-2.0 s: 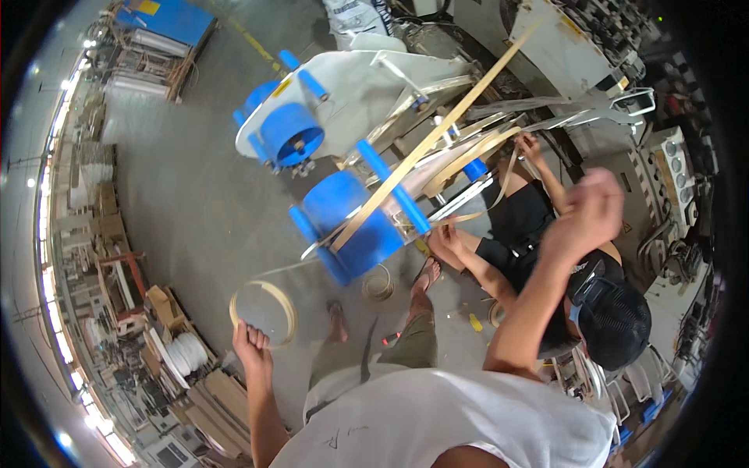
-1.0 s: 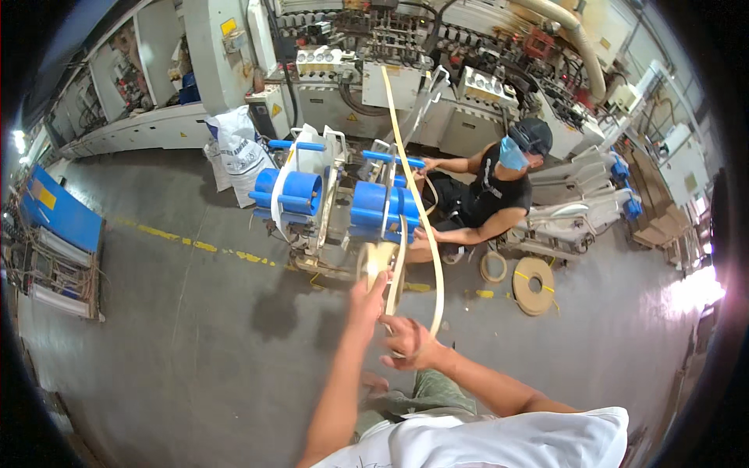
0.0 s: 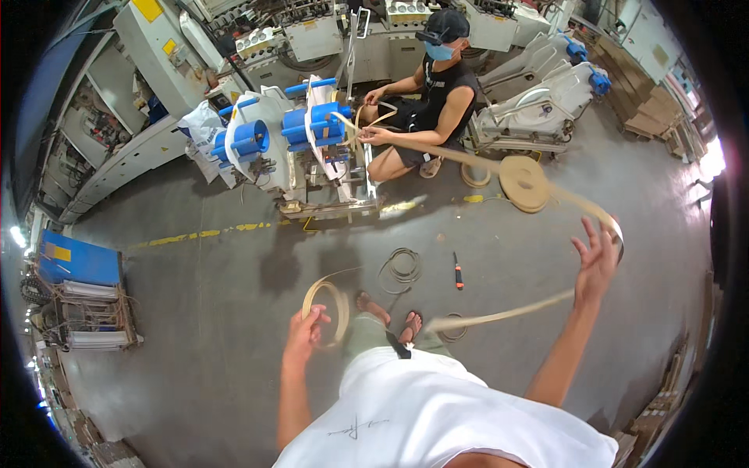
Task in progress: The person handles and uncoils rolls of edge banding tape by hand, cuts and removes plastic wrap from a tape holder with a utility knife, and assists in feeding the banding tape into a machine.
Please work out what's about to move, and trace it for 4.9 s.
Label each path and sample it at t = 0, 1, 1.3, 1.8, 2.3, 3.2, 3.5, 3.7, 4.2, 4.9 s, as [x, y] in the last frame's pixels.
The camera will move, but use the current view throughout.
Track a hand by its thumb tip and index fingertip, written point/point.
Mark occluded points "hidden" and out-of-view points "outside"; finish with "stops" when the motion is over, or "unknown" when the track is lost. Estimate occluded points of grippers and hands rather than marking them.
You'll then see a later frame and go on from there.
large beige edge banding coil: [325, 312] [310, 334] [327, 329] [332, 326] [331, 328] [336, 336] [330, 333] [323, 328] [287, 249] [245, 204]
beige edge banding offcut strip: hidden [352, 170] [330, 214] [346, 199] [358, 197] [342, 179] [345, 191] [431, 223] [431, 223] hidden
left hand: [317, 311]/[324, 312] [302, 334]/[306, 337] [318, 333]/[323, 338] [324, 330]/[330, 335] [321, 329]/[325, 333] [327, 337]/[333, 343] [323, 336]/[330, 341] [318, 330]/[324, 337] [291, 265]/[283, 275] [168, 196]/[188, 222]
right hand: [610, 242]/[601, 234] [352, 161]/[352, 153] [360, 194]/[357, 192] [370, 202]/[365, 187] [379, 212]/[375, 207] [348, 176]/[348, 161] [350, 186]/[349, 184] [461, 238]/[466, 223] [385, 264]/[388, 217] [425, 250]/[321, 213]

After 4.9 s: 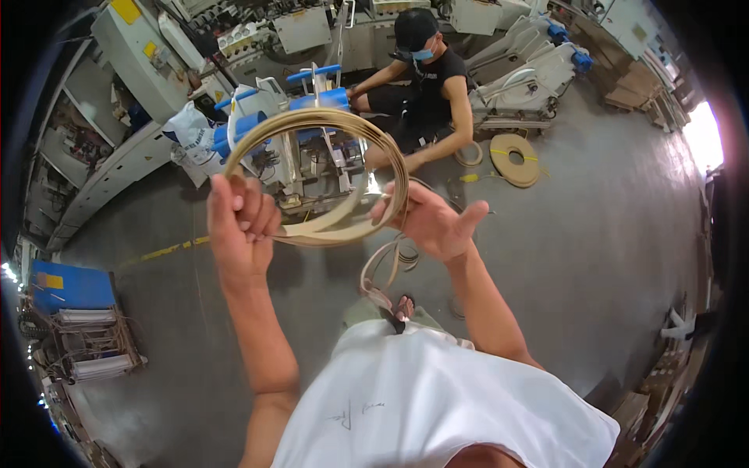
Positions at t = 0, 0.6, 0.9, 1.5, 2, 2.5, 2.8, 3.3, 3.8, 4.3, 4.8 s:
large beige edge banding coil: [316, 177] [312, 240] [311, 305] [278, 291] [325, 318] [324, 292] [322, 276] [278, 237] [257, 232] [243, 228] [164, 205]
left hand: [210, 175]/[235, 205] [256, 255]/[261, 281] [263, 317]/[271, 288] [246, 269]/[252, 265] [295, 301]/[308, 263] [333, 279]/[312, 264] [333, 270]/[307, 263] [285, 239]/[253, 229] [259, 232]/[232, 221] [169, 224]/[184, 230] [147, 260]/[166, 237]
right hand: [499, 210]/[387, 186] [346, 237]/[348, 227] [298, 280]/[305, 265] [295, 277]/[315, 280] [319, 297]/[323, 282] [366, 294]/[371, 277] [390, 276]/[393, 260] [445, 292]/[443, 287] [451, 307]/[448, 304] [297, 232]/[297, 229] [200, 207]/[195, 230]

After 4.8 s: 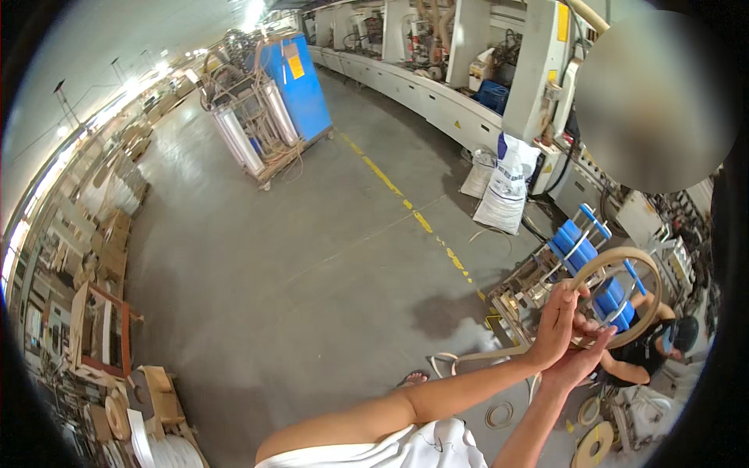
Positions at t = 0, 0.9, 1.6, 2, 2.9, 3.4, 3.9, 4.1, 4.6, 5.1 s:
large beige edge banding coil: [616, 297] [548, 361] [523, 384] [576, 343] [564, 397] [576, 385] [535, 418] [563, 388] [603, 380] [567, 406]
left hand: [568, 292]/[581, 298] [569, 341]/[550, 332] [535, 385]/[525, 365] [552, 301]/[550, 327] [575, 375]/[556, 370] [569, 345]/[560, 364] [546, 414]/[549, 397] [571, 338]/[559, 352] [577, 345]/[573, 367] [585, 391]/[579, 386]
right hand: [615, 327]/[596, 327] [572, 351]/[581, 354] [522, 387]/[533, 387] [563, 377]/[556, 381] [575, 396]/[577, 404] [579, 410]/[578, 410] [541, 410]/[567, 399] [557, 409]/[556, 414] [585, 402]/[579, 401] [579, 409]/[585, 404]

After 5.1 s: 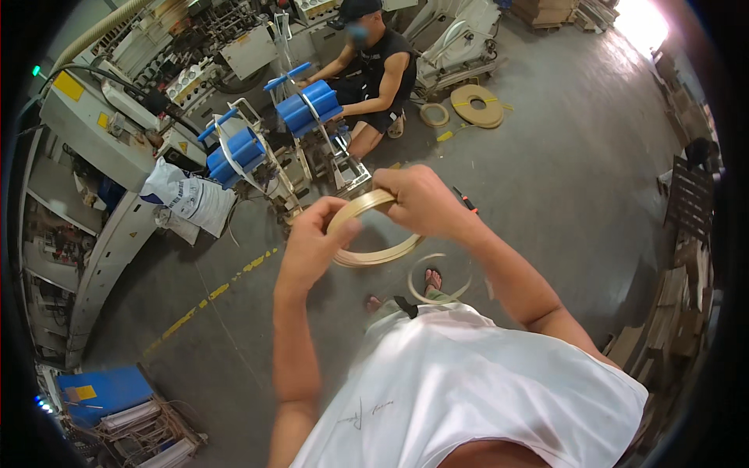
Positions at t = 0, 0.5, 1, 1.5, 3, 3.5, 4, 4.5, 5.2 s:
large beige edge banding coil: [374, 228] [378, 218] [388, 216] [382, 202] [388, 247] [440, 186] [473, 113] [453, 74] [465, 80]
left hand: [351, 214]/[351, 209] [312, 218]/[328, 233] [328, 208]/[336, 226] [331, 165]/[334, 198] [411, 256]/[376, 215] [380, 150]/[391, 178] [431, 122]/[455, 140] [437, 94]/[436, 90] [446, 100]/[452, 105]
right hand: [386, 202]/[382, 193] [409, 207]/[416, 180] [479, 190]/[439, 164] [432, 222]/[422, 198] [399, 254]/[384, 212] [470, 199]/[471, 196] [500, 118]/[492, 134] [468, 80]/[471, 79] [478, 87]/[485, 83]

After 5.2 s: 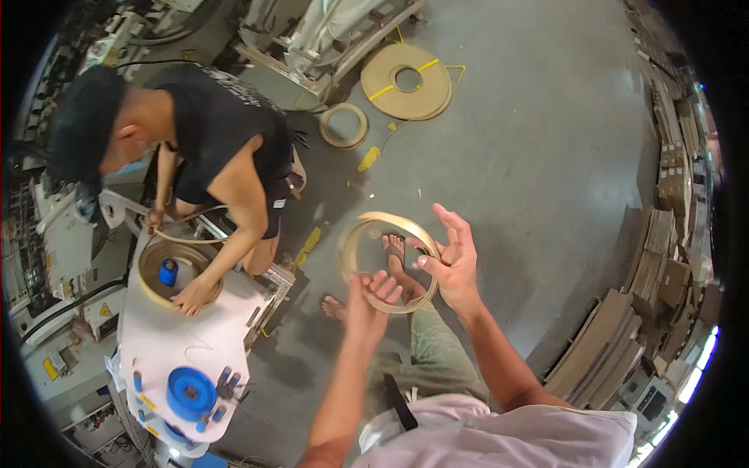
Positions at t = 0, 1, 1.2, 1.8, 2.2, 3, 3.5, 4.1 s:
large beige edge banding coil: [390, 262] [410, 167] [415, 167] [407, 157] stops
loosely wound beige edge banding coil: [365, 285] [365, 285] [365, 293] [366, 245] [371, 225] [409, 205] [414, 208] [404, 211]
left hand: [354, 273]/[371, 284] [351, 256]/[338, 255] [360, 299]/[344, 303] [359, 253]/[357, 247] [364, 219]/[363, 209] [376, 196]/[357, 191] [403, 201]/[397, 207] [401, 212]/[396, 209]
right hand: [424, 258]/[441, 211] [428, 152]/[424, 159] [422, 160]/[422, 164] [367, 260]/[367, 234] [377, 220]/[377, 221] [420, 199]/[425, 203] [428, 196]/[432, 200] [416, 214]/[421, 194]

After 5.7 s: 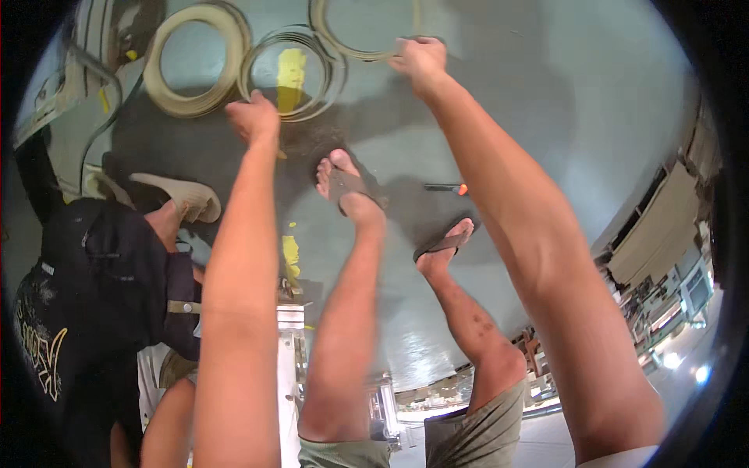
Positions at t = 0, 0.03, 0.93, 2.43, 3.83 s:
small beige edge banding coil: hidden hidden [530, 219] hidden outside
orange and black utility knife: [448, 188] [448, 188] [480, 191] outside outside
left hand: [256, 91]/[243, 107] [259, 89]/[241, 105] [454, 200]/[460, 184] outside outside/[384, 466]
right hand: [406, 46]/[418, 50] [407, 45]/[419, 49] [494, 215]/[498, 215] unknown

